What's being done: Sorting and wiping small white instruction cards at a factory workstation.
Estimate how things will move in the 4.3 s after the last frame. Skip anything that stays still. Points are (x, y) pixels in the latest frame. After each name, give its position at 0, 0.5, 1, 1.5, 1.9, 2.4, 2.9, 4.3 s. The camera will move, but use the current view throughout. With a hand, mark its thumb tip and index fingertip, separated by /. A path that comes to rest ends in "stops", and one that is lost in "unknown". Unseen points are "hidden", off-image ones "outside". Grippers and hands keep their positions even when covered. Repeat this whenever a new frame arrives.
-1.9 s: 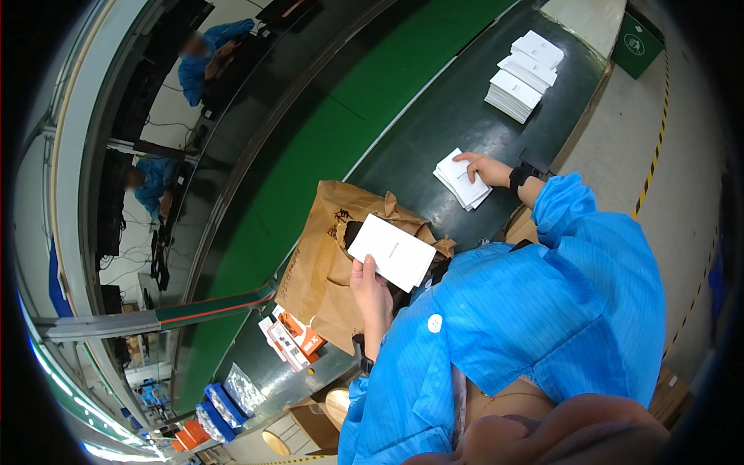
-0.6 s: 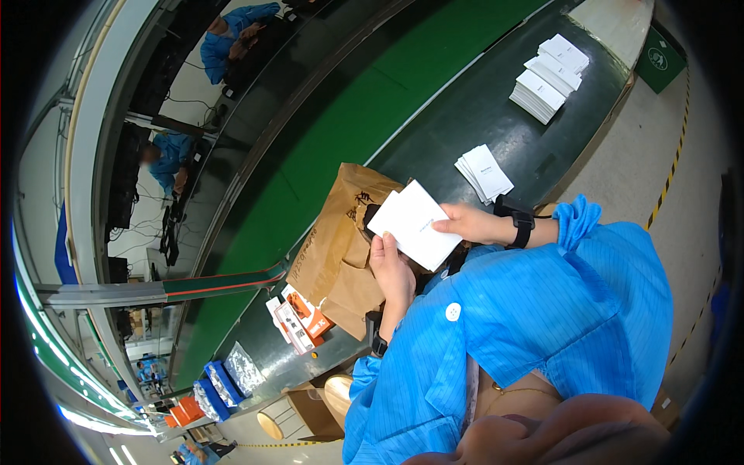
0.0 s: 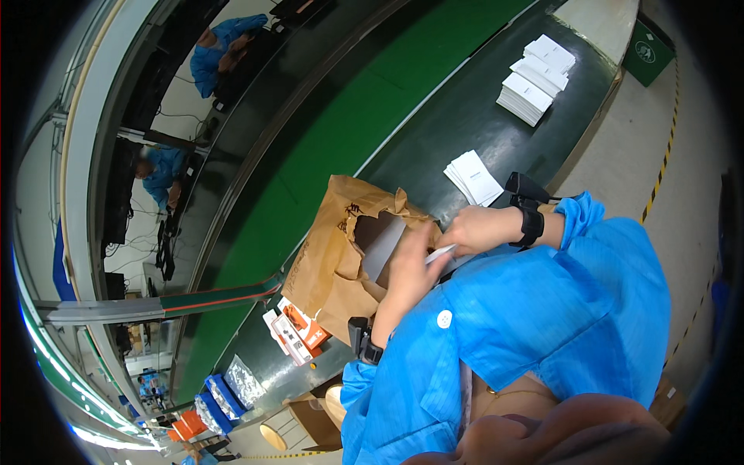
thin bunch of white instruction cards: (439, 253) (470, 179) hidden hidden hidden hidden hidden hidden
small pile of white instruction cards: (474, 179) (474, 179) (482, 170) (488, 173) (466, 178) (396, 263) (431, 220) (382, 227)
left hand: (437, 250)/(423, 225) (471, 191)/(464, 193) (467, 185)/(464, 187) (467, 191)/(469, 189) (444, 208)/(435, 197) (395, 256)/(399, 247) (429, 224)/(419, 214) (370, 219)/(375, 217)
right hand: (459, 248)/(440, 239) (482, 155)/(486, 149) (470, 185)/(473, 173) (477, 185)/(470, 182) (455, 200)/(455, 167) (409, 256)/(396, 222) (439, 219)/(430, 203) (427, 215)/(417, 209)

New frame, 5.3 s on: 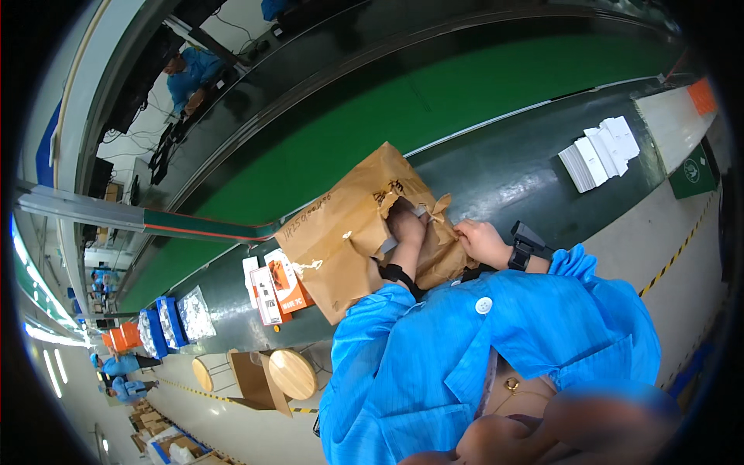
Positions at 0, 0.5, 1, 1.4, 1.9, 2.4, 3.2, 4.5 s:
stack of white instruction cards: (582, 165) (582, 165) (575, 165) (572, 160) (573, 160) (509, 193) (410, 256) (394, 212)
left hand: (425, 213)/(399, 202) (419, 218)/(405, 206) (467, 259)/(462, 238) (487, 256)/(484, 236) (480, 259)/(475, 239) (501, 236)/(470, 206) (404, 257)/(410, 243) (389, 205)/(385, 204)
right hand: (463, 233)/(460, 229) (521, 195)/(533, 179) (597, 168)/(586, 176) (590, 165)/(582, 177) (585, 165)/(574, 166) (535, 208)/(519, 196) (450, 276)/(442, 241) (463, 266)/(457, 246)

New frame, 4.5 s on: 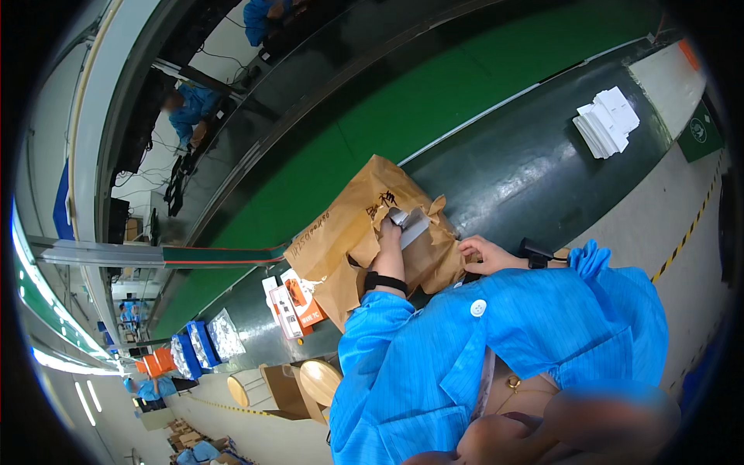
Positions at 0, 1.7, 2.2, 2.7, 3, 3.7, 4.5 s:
stack of white instruction cards: (600, 130) (600, 130) (599, 136) (525, 205) (512, 216) stops
stack of white instruction cards: (617, 110) (604, 119) (605, 122) (549, 181) (542, 188) stops
left hand: (394, 213)/(390, 212) (585, 181)/(555, 165) (588, 149)/(556, 150) (513, 214)/(507, 204) (502, 212)/(500, 207) (512, 207)/(505, 202) (514, 209)/(496, 198)
right hand: (467, 266)/(460, 246) (617, 103)/(618, 114) (613, 118)/(617, 118) (556, 181)/(570, 175) (551, 187)/(565, 182) (551, 181)/(564, 175) unknown

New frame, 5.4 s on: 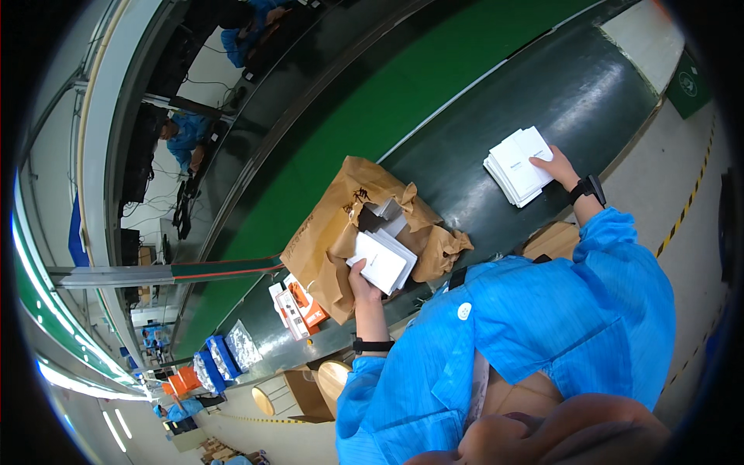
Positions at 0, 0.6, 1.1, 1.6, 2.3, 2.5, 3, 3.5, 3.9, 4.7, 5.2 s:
stack of white instruction cards: (381, 260) (363, 234) hidden hidden hidden hidden hidden hidden hidden hidden hidden
stack of white instruction cards: (520, 165) (520, 166) (523, 167) (518, 167) (512, 177) (508, 177) (503, 180) (505, 182) (532, 169) (535, 169) (538, 166)
bunch of white instruction cards: hidden hidden hidden hidden hidden hidden hidden hidden (479, 198) (365, 270) (348, 255)
left hand: (362, 258)/(363, 243) (343, 241)/(349, 237) (347, 235)/(349, 232) (495, 191)/(484, 194) (504, 186)/(497, 185) (500, 185)/(496, 183) (494, 185)/(495, 182) (491, 185)/(492, 181) (470, 194)/(480, 186) (353, 268)/(362, 257) (335, 241)/(336, 239)
right hand: (534, 156)/(544, 145) (533, 157)/(545, 146) (533, 159)/(543, 150) (527, 160)/(531, 152) (524, 166)/(521, 167) (519, 168)/(521, 168) (514, 163)/(513, 169) (516, 169)/(512, 170) (540, 165)/(525, 164) (544, 162)/(530, 162) (547, 162)/(535, 159)

